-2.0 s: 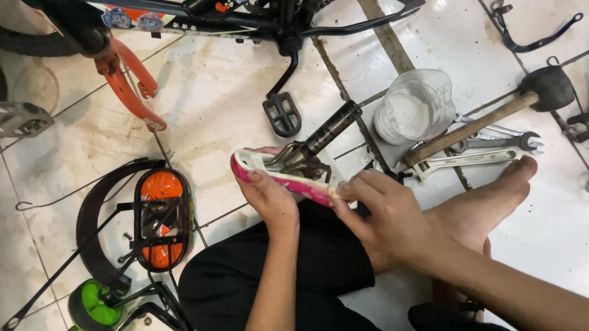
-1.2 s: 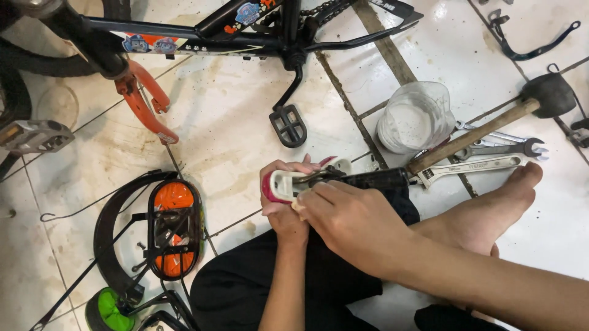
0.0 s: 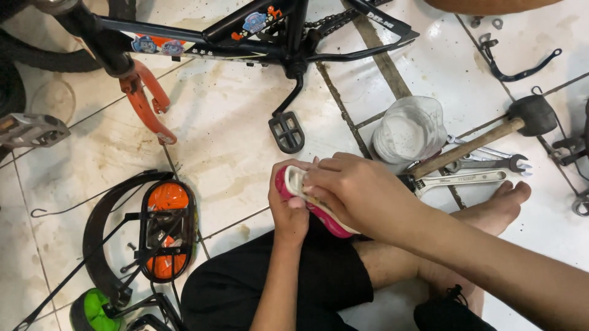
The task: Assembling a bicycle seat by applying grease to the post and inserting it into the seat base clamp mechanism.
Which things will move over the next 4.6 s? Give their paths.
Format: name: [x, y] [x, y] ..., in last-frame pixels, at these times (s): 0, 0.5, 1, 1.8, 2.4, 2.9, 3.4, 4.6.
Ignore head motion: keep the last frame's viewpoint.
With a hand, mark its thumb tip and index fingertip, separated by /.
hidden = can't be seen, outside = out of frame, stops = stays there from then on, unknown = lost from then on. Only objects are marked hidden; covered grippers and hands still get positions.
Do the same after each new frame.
pink and white bicycle seat with post: [306, 198] [309, 203] [321, 203] [331, 192] [330, 196] [330, 196] [317, 193] [314, 194]
small yellow sponge: [306, 188] [407, 131] [391, 142] stops
short red-handled screwdriver: hidden hidden hidden hidden [431, 161] [415, 195] [377, 197] [381, 192]
rubber mallet with wooden handle: [491, 135] [491, 135] [491, 135] [506, 135] [505, 135] [493, 140] stops
left hand: [294, 205]/[303, 166] [238, 173]/[281, 161] [249, 174]/[286, 162] [290, 148]/[291, 160] [286, 157]/[295, 158] [285, 156]/[304, 160] [281, 161]/[289, 169] [265, 179]/[277, 178]
right hand: [314, 189]/[310, 182] [415, 134]/[410, 127] [407, 134]/[407, 120] [416, 188]/[427, 189] [418, 166]/[433, 156] [404, 198]/[401, 191] [369, 205]/[370, 189] [370, 187]/[368, 184]

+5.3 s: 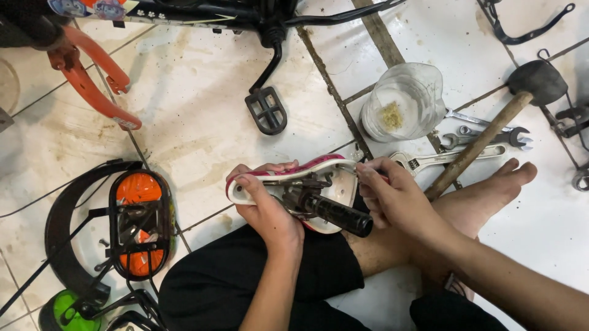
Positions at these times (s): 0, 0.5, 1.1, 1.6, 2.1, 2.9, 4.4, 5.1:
short red-handled screwdriver: [372, 172] [374, 178] [364, 178] [357, 174] [361, 180] [354, 172] [351, 192] [369, 173]
left hand: [235, 176]/[254, 171] [241, 195]/[266, 175] [241, 196]/[266, 175] [248, 190]/[269, 172] [242, 186]/[264, 171] [242, 188]/[264, 170] [259, 196]/[277, 174] [244, 183]/[262, 171]
right hand: [361, 167]/[355, 172] [358, 173]/[361, 174] [353, 183]/[362, 193] [352, 179]/[365, 186] [350, 184]/[365, 190] [353, 182]/[370, 186] [357, 188]/[365, 202] [361, 180]/[365, 183]

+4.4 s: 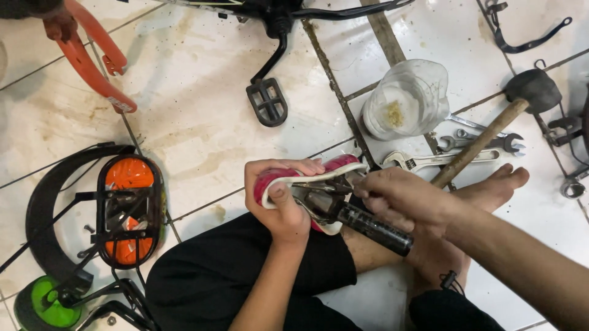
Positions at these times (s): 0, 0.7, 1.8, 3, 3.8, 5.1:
short red-handled screwdriver: [355, 188] [374, 170] [364, 170] stops
left hand: [273, 185]/[288, 165] [257, 172]/[272, 161] [254, 173]/[273, 160] [258, 178]/[278, 161] [273, 187]/[285, 165] [277, 176]/[289, 164]
right hand: [361, 184]/[369, 199] [366, 176]/[368, 180] [367, 166]/[366, 193] [364, 170]/[366, 192] [363, 173]/[366, 188] [364, 183]/[375, 178]

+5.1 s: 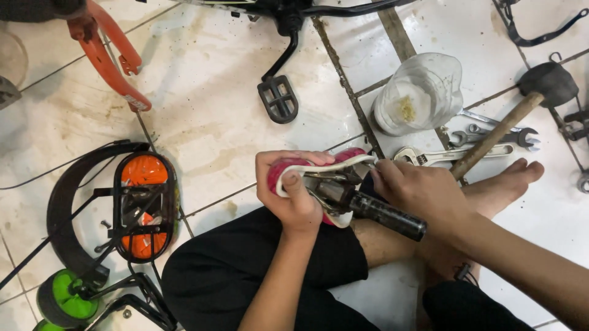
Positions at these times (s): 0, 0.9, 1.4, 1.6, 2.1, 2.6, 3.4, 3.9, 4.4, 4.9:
pink and white bicycle seat with post: [324, 186] [327, 187] [329, 188] [328, 187] [340, 191] [331, 188] [337, 187] [333, 184] [330, 182] [328, 182]
short red-handled screwdriver: [374, 167] [381, 177] [380, 165] [382, 166] [392, 173] [397, 179] [388, 172] [381, 167] [384, 162] [399, 170]
left hand: [288, 170]/[300, 158] [285, 177]/[297, 161] [292, 177]/[303, 160] [287, 176]/[300, 159] [312, 195]/[314, 175] [290, 183]/[299, 167] [297, 190]/[307, 169] [293, 186]/[301, 164] [281, 177]/[293, 160] [275, 173]/[290, 157]
right hand: [377, 177]/[388, 173] [378, 166]/[382, 187] [379, 172]/[377, 195] [382, 169]/[379, 193] [366, 170]/[370, 167] [377, 184]/[384, 190] [383, 179]/[392, 193] [383, 178]/[390, 170] [388, 167]/[381, 156] [385, 178]/[386, 168]

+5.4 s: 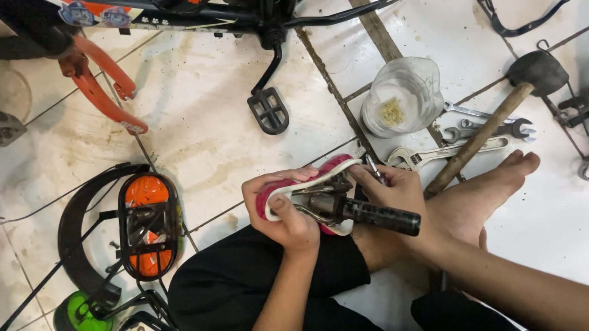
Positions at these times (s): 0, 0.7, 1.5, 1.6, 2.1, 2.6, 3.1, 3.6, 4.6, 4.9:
short red-handled screwdriver: [376, 172] [380, 179] [375, 172] [380, 172] [366, 170] [360, 167] [382, 170] [385, 167] [373, 179] [383, 181]
left hand: [273, 195]/[281, 178] [274, 194]/[285, 177] [267, 189]/[279, 173] [265, 189]/[278, 173] [265, 188]/[279, 173] [265, 192]/[280, 174] [262, 185]/[276, 168] [262, 183]/[276, 167] [298, 206]/[301, 184] [296, 202]/[299, 181]
right hand: [355, 168]/[355, 169] [354, 183]/[360, 179] [373, 174]/[362, 173] [376, 175]/[364, 174] [373, 165]/[376, 189] [370, 178]/[365, 164] [370, 178]/[376, 160] [370, 177]/[370, 159] [356, 169]/[358, 168] [357, 174]/[361, 171]

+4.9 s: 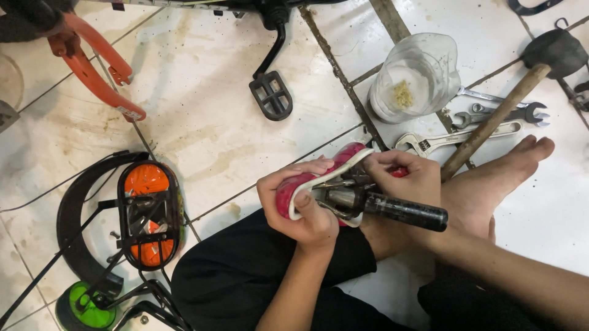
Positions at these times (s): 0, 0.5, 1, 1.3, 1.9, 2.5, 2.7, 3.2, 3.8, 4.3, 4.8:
short red-handled screwdriver: [394, 171] [389, 171] [397, 157] [397, 162] [394, 165] [388, 155] [402, 149] [389, 151] stops
left hand: [303, 193]/[305, 171] [284, 179]/[293, 164] [277, 178]/[287, 162] [275, 178]/[285, 160] [277, 176]/[287, 161] [282, 181]/[288, 162] [282, 181]/[287, 162] [281, 179]/[287, 161] stops
right hand: [367, 163]/[371, 160] [372, 165]/[368, 156] [395, 158]/[384, 142] [399, 164]/[387, 149] [389, 167]/[380, 157] [393, 161]/[381, 137] [398, 161]/[401, 123] [399, 174]/[393, 158] [399, 181]/[383, 141] [409, 175]/[398, 137] [412, 179]/[387, 158]

